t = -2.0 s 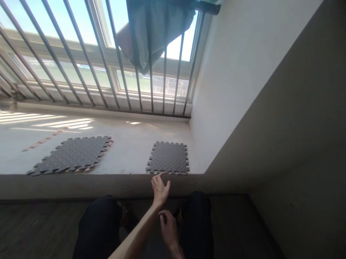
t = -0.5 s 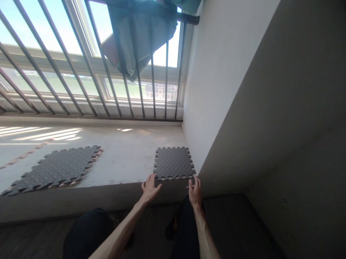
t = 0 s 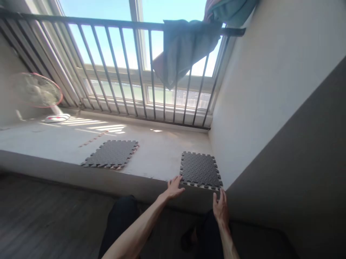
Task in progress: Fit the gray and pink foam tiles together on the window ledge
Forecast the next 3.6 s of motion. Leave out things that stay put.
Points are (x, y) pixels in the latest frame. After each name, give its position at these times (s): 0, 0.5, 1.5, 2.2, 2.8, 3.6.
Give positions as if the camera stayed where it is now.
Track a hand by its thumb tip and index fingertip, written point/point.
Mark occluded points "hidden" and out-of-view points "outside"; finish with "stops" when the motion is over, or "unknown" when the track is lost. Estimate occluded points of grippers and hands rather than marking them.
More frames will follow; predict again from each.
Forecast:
gray foam tile: (112, 153) (112, 153) (151, 153) (163, 162) stops
left hand: (183, 190)/(183, 177) (152, 171)/(152, 165) (153, 164)/(151, 164) (148, 176)/(143, 166) (151, 175)/(149, 167) (171, 183)/(174, 171)
right hand: (214, 193)/(219, 188) (215, 195)/(217, 189) (210, 196)/(207, 193) (179, 181)/(180, 175) (178, 183)/(179, 175) (173, 174)/(178, 166)

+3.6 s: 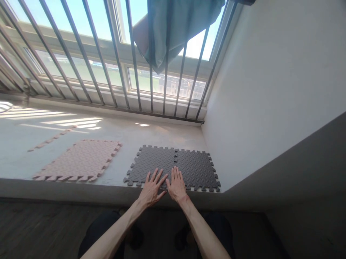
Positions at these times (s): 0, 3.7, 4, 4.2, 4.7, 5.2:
pink foam tile: (82, 160) (187, 148) (190, 143) stops
left hand: (165, 190)/(168, 175) (173, 156)/(171, 152) (178, 155)/(175, 149) (183, 161)/(182, 154) (186, 156)/(183, 148) (185, 154)/(181, 147)
right hand: (167, 179)/(172, 168) (206, 158)/(209, 156) (206, 156)/(207, 152) (202, 160)/(204, 155) (201, 155)/(202, 151) (201, 155)/(201, 149)

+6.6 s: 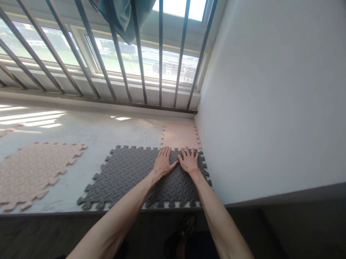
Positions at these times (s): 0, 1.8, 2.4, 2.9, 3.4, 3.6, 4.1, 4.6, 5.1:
pink foam tile: (35, 171) (37, 176) (111, 178) (133, 149) (143, 133) (143, 134) (142, 134) stops
left hand: (177, 161)/(171, 148) (37, 202)/(44, 198) (43, 221)/(39, 210) (103, 165)/(98, 157) (123, 140)/(118, 135) (127, 145)/(120, 138) (125, 147)/(124, 142) (138, 159)/(137, 146) (139, 159)/(141, 148)

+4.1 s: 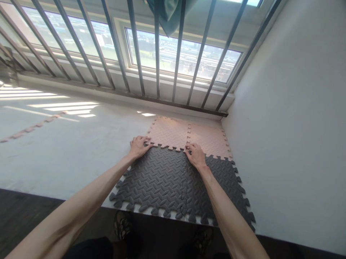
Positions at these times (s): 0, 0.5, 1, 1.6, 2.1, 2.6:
left hand: (152, 144)/(150, 139) (165, 159)/(164, 145) (166, 160)/(167, 148) (163, 156)/(154, 142) (160, 154)/(153, 142) (160, 154)/(152, 142)
right hand: (187, 151)/(185, 147) (175, 159)/(181, 149) (166, 159)/(170, 148) (172, 152)/(183, 143) (179, 137)/(187, 131) (180, 130)/(188, 125)

